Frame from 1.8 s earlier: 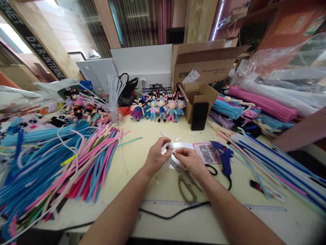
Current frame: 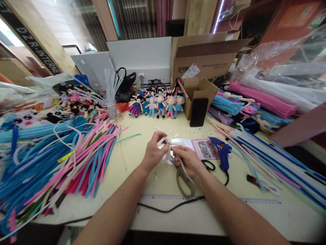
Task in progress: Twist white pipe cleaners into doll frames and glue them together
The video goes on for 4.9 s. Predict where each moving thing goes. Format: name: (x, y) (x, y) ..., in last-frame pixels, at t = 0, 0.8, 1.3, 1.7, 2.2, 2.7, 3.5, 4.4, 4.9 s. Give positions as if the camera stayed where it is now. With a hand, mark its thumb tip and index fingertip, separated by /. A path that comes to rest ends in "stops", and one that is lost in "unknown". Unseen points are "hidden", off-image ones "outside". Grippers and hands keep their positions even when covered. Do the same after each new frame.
left hand: (167, 144)/(165, 137) (170, 151)/(171, 143) (171, 149)/(168, 140) (171, 144)/(165, 137) (168, 143)/(163, 137) (169, 143)/(163, 138) (169, 144)/(163, 137) (171, 144)/(169, 138) (172, 145)/(167, 138)
right hand: (171, 148)/(172, 150) (178, 151)/(179, 152) (174, 151)/(179, 155) (173, 147)/(174, 154) (171, 149)/(172, 157) (177, 149)/(176, 144) (174, 146)/(172, 144) (175, 145)/(177, 149) (174, 146)/(177, 150)

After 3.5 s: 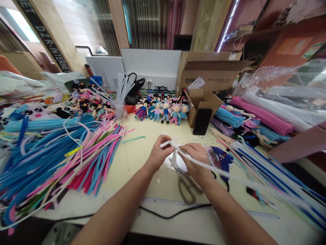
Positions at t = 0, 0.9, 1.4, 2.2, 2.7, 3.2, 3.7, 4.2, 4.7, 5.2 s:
left hand: (175, 148)/(170, 141) (178, 148)/(175, 142) (177, 149)/(173, 143) (177, 149)/(174, 142) (174, 145)/(170, 143) (175, 148)/(175, 146) (178, 151)/(175, 145) (175, 145)/(177, 150) (177, 149)/(179, 146) (178, 150)/(179, 145)
right hand: (179, 151)/(178, 149) (181, 150)/(182, 155) (180, 151)/(182, 155) (180, 150)/(183, 156) (181, 150)/(183, 154) (178, 151)/(179, 157) (180, 150)/(183, 155) (183, 149)/(181, 153) (182, 147)/(183, 153) (184, 147)/(185, 152)

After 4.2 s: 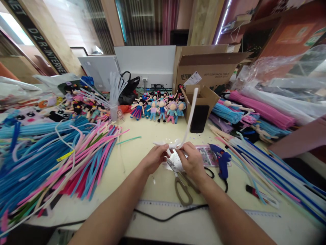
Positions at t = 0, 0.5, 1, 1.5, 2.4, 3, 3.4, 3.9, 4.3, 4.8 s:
left hand: (169, 145)/(172, 151) (171, 150)/(174, 146) (172, 151)/(174, 144) (169, 143)/(170, 155) (170, 144)/(171, 150) (172, 148)/(171, 150) (172, 149)/(171, 150) (173, 154)/(174, 144) (171, 147)/(166, 152) (171, 149)/(168, 145)

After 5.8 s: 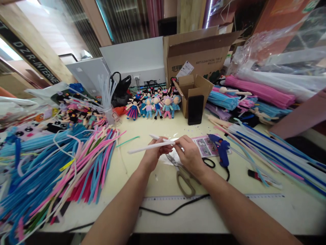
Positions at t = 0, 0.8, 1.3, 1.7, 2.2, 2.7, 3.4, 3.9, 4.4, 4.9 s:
left hand: (164, 138)/(168, 140) (167, 144)/(159, 127) (164, 142)/(164, 139) (164, 143)/(165, 139) (166, 142)/(167, 142) (168, 146)/(168, 146) (168, 148)/(167, 144) (159, 138)/(174, 147) (166, 143)/(169, 143) (168, 147)/(171, 140)
right hand: (175, 145)/(173, 147) (174, 142)/(178, 147) (174, 142)/(177, 147) (174, 143)/(174, 147) (180, 139)/(182, 144) (173, 146)/(171, 151) (172, 145)/(175, 150) (178, 144)/(175, 149) (176, 144)/(173, 147) (175, 142)/(177, 148)

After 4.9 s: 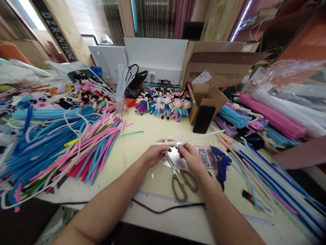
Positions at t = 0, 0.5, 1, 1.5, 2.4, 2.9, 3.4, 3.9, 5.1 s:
left hand: (171, 149)/(175, 143) (172, 143)/(170, 152) (172, 146)/(171, 151) (172, 149)/(171, 149) (168, 139)/(164, 149) (165, 136)/(172, 148) (168, 144)/(171, 142) (169, 148)/(172, 141) (172, 150)/(171, 148)
right hand: (178, 145)/(179, 151) (184, 145)/(184, 147) (175, 151)/(172, 151) (174, 150)/(172, 153) (185, 145)/(184, 149) (177, 151)/(171, 150) (179, 147)/(177, 148) (178, 146)/(180, 152) (176, 149)/(173, 151)

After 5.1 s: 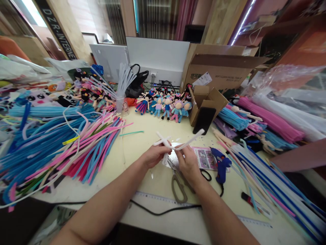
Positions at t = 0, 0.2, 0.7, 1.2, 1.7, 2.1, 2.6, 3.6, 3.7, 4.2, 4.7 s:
white pipe cleaner doll frame: (169, 146) (169, 146) (176, 140) (173, 143) (171, 146) (183, 138) (172, 143) (171, 144) (170, 145) (171, 146) (176, 142)
left hand: (173, 151)/(171, 148) (172, 151)/(171, 147) (172, 147)/(172, 142) (169, 142)/(165, 129) (166, 140)/(166, 143) (160, 136)/(156, 145) (171, 145)/(169, 148) (172, 146)/(171, 145) (171, 145)/(170, 146) (170, 147)/(170, 145) (172, 147)/(169, 136)
right hand: (177, 149)/(174, 151) (175, 149)/(174, 151) (183, 146)/(185, 150) (181, 148)/(182, 151) (179, 150)/(178, 152) (190, 143)/(191, 147) (180, 147)/(181, 150) (179, 149)/(179, 152) (178, 149)/(178, 153) (178, 148)/(179, 154) (183, 145)/(184, 151)

